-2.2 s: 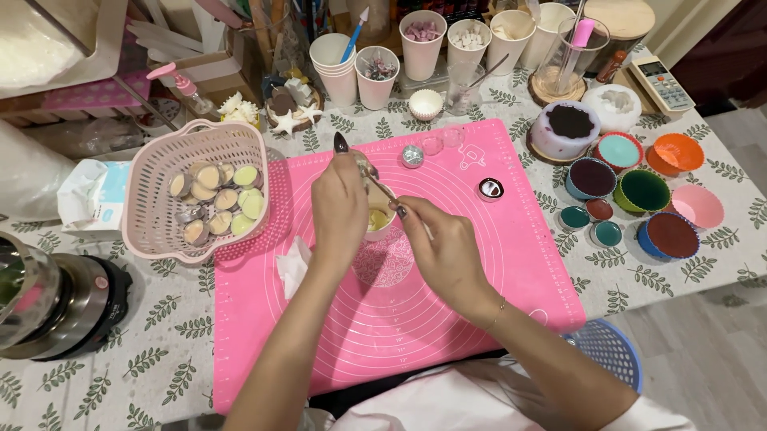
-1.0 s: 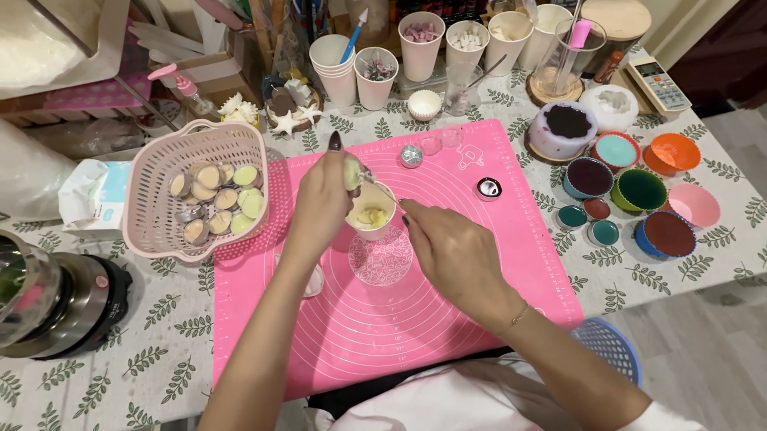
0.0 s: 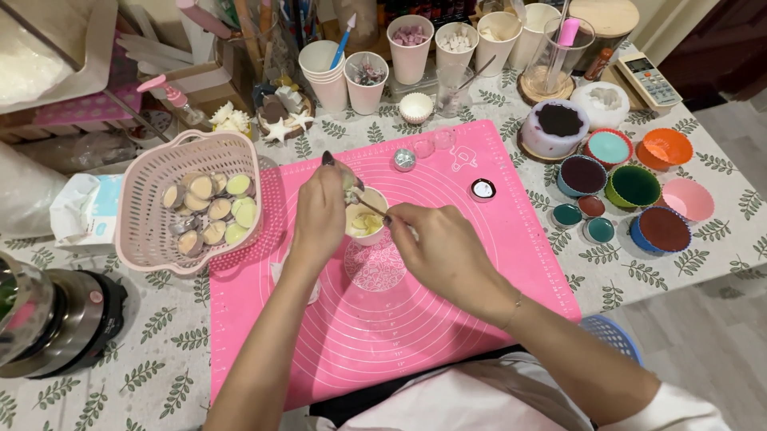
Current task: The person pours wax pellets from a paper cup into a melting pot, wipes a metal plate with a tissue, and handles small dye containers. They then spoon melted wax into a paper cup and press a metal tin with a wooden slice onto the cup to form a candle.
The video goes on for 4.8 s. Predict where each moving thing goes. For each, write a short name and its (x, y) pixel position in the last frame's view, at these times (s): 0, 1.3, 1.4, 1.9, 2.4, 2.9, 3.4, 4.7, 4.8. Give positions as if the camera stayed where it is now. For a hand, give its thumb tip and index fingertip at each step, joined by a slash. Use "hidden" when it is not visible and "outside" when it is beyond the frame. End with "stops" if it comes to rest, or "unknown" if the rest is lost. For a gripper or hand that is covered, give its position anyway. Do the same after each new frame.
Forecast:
small metal spoon with white handle: (381, 213) (391, 213) (392, 212) (376, 209) (373, 204) (375, 204) (378, 202) (397, 200) (398, 201)
metal tealight tin with pale green wax: (346, 180) (359, 187) (359, 186) (326, 185) (333, 186) (333, 189) (335, 190) (351, 187) (356, 190)
left hand: (330, 168)/(345, 181) (387, 181)/(391, 163) (385, 181)/(389, 158) (323, 164)/(351, 126) (336, 164)/(366, 129) (341, 167)/(375, 139) (341, 165)/(374, 140) (328, 156)/(366, 185) (341, 162)/(364, 180)
right hand: (393, 220)/(387, 217) (402, 226)/(397, 219) (402, 225)/(398, 220) (393, 227)/(388, 214) (388, 224)/(387, 210) (388, 221)/(390, 212) (392, 215)/(388, 207) (413, 206)/(406, 200) (416, 208)/(407, 202)

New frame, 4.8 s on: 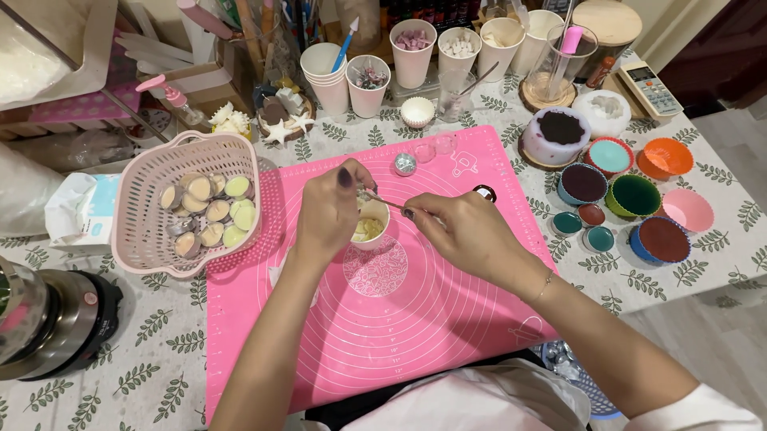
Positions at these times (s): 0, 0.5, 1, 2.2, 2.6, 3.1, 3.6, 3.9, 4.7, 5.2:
small metal spoon with white handle: (400, 206) hidden hidden (389, 212) (379, 203) (382, 220) (385, 213) (389, 226) (405, 235) (405, 235)
metal tealight tin with pale green wax: (358, 195) (340, 182) (347, 201) (344, 189) (343, 200) (329, 199) (315, 198) (319, 204) (601, 252) hidden
left hand: (344, 167)/(367, 185) (304, 152)/(354, 172) (308, 140)/(360, 204) (308, 156)/(357, 183) (300, 156)/(357, 192) (356, 183)/(359, 196) (244, 171)/(318, 177) (242, 178)/(318, 171) (362, 181)/(353, 145) (264, 196)/(254, 182)
right hand: (418, 214)/(409, 207) (424, 225)/(417, 207) (405, 214)/(376, 195) (409, 229)/(403, 213) (399, 228)/(392, 208) (406, 236)/(396, 217) (394, 220)/(395, 202) (385, 237)/(386, 186) (599, 285)/(614, 238) (648, 353)/(671, 327)

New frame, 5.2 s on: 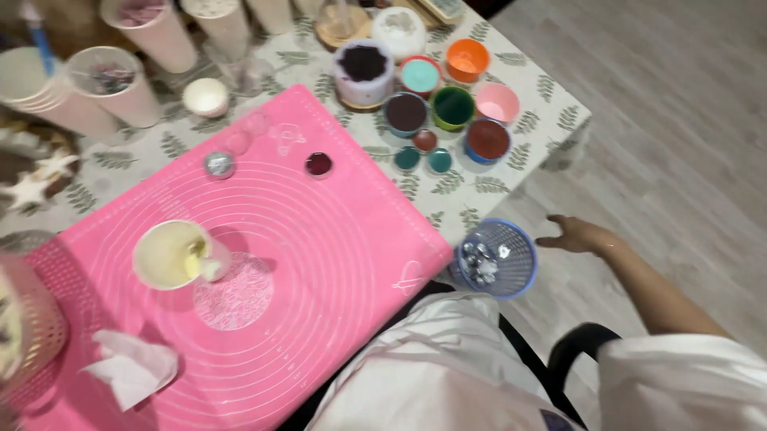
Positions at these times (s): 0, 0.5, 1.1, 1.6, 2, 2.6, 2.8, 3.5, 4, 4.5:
small metal spoon with white handle: (205, 262) (205, 262) (200, 277) (271, 203) (374, 198) (309, 243) (298, 241) (318, 224) (193, 239) (211, 242)
metal tealight tin with pale green wax: hidden hidden hidden outside (318, 258) (326, 240) (325, 240) (323, 239) (256, 232) (168, 223)
left hand: (47, 281)/(24, 270) outside (53, 281)/(4, 250) (52, 273)/outside (337, 266)/(297, 230) (342, 247)/(300, 216) (342, 248)/(300, 215) (338, 250)/(297, 219) (115, 228)/(155, 205) (142, 219)/(165, 222)

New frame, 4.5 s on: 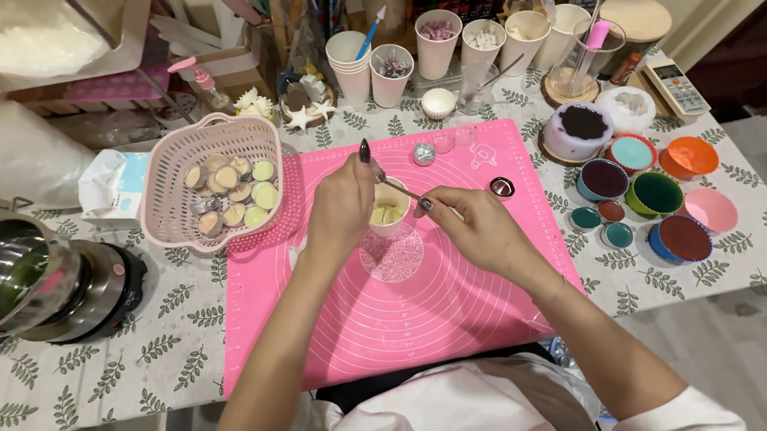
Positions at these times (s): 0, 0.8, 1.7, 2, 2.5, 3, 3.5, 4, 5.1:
small metal spoon with white handle: (416, 198) (418, 194) (424, 200) (401, 188) (391, 182) (400, 189) (395, 183) (400, 188) (417, 183)
metal tealight tin with pale green wax: (374, 171) (373, 180) (368, 184) (364, 184) (373, 186) (375, 194) stops
left hand: (364, 160)/(368, 170) (359, 156)/(377, 177) (357, 160)/(370, 175) (347, 151)/(370, 184) (361, 166)/(359, 187) (366, 166)/(367, 197) (353, 157)/(368, 182) (367, 164)/(364, 197) (359, 175)/(369, 182)
right hand: (429, 206)/(421, 208) (433, 203)/(425, 199) (446, 215)/(441, 199) (435, 210)/(417, 185) (435, 211)/(407, 182) (426, 199)/(417, 188) (437, 219)/(413, 183) (429, 196)/(416, 189) (435, 184)/(420, 179)

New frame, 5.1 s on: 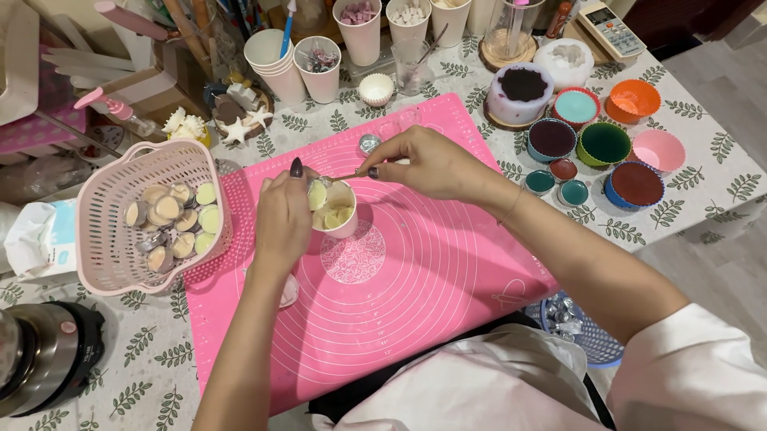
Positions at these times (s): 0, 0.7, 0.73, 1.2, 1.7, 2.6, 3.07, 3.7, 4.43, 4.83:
small metal spoon with white handle: (362, 174) (369, 175) (369, 175) (358, 181) (343, 179) (367, 195) (352, 208) stops
metal tealight tin with pale green wax: (316, 193) (321, 183) (321, 182) (312, 183) (295, 188) (300, 185) (273, 206) (398, 238) (613, 305) hidden
left hand: (297, 176)/(314, 181) (309, 173)/(318, 186) (307, 173)/(318, 184) (296, 173)/(314, 177) (265, 170)/(315, 178) (283, 180)/(305, 159) (244, 212)/(275, 184) (364, 237)/(379, 180) (209, 213)/(185, 178) (187, 241)/(151, 220)
right hand: (377, 173)/(361, 170) (392, 181)/(373, 172) (392, 181)/(373, 171) (389, 189)/(370, 178) (376, 197)/(353, 177) (382, 207)/(378, 193) (346, 223)/(340, 183) (409, 265)/(393, 210) (630, 296)/(646, 309) (518, 241)/(487, 227)

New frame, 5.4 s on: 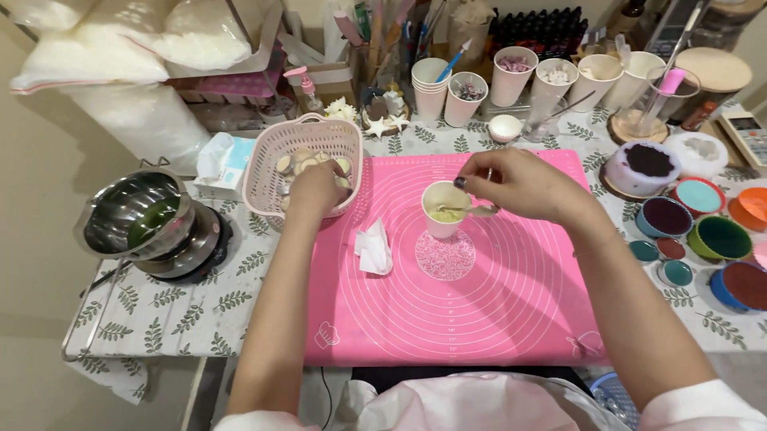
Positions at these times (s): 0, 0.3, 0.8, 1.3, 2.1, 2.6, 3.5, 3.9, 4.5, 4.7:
small metal spoon with white handle: (469, 210) (469, 210) (467, 197) (603, 195) (536, 239) (528, 238) (555, 224) (546, 227) (547, 233) (548, 234)
metal tealight tin with pale green wax: (380, 187) (391, 190) (412, 195) (505, 262) (514, 249) (516, 249) stops
left hand: (344, 193)/(337, 173) (344, 166)/(341, 152) (425, 205)/(421, 178) (507, 272)/(493, 239) (522, 262)/(509, 240) (522, 263)/(508, 241) (525, 262)/(511, 245) (529, 259)/(509, 242) (522, 262)/(519, 235) (522, 263)/(519, 239)
right hand: (463, 187)/(460, 186) (457, 206)/(460, 167) (479, 199)/(477, 187) (648, 176)/(634, 176) (544, 225)/(544, 220) (528, 216)/(525, 218) (579, 201)/(570, 207) (557, 218)/(554, 213) (552, 213)/(553, 212) (553, 211)/(552, 214)

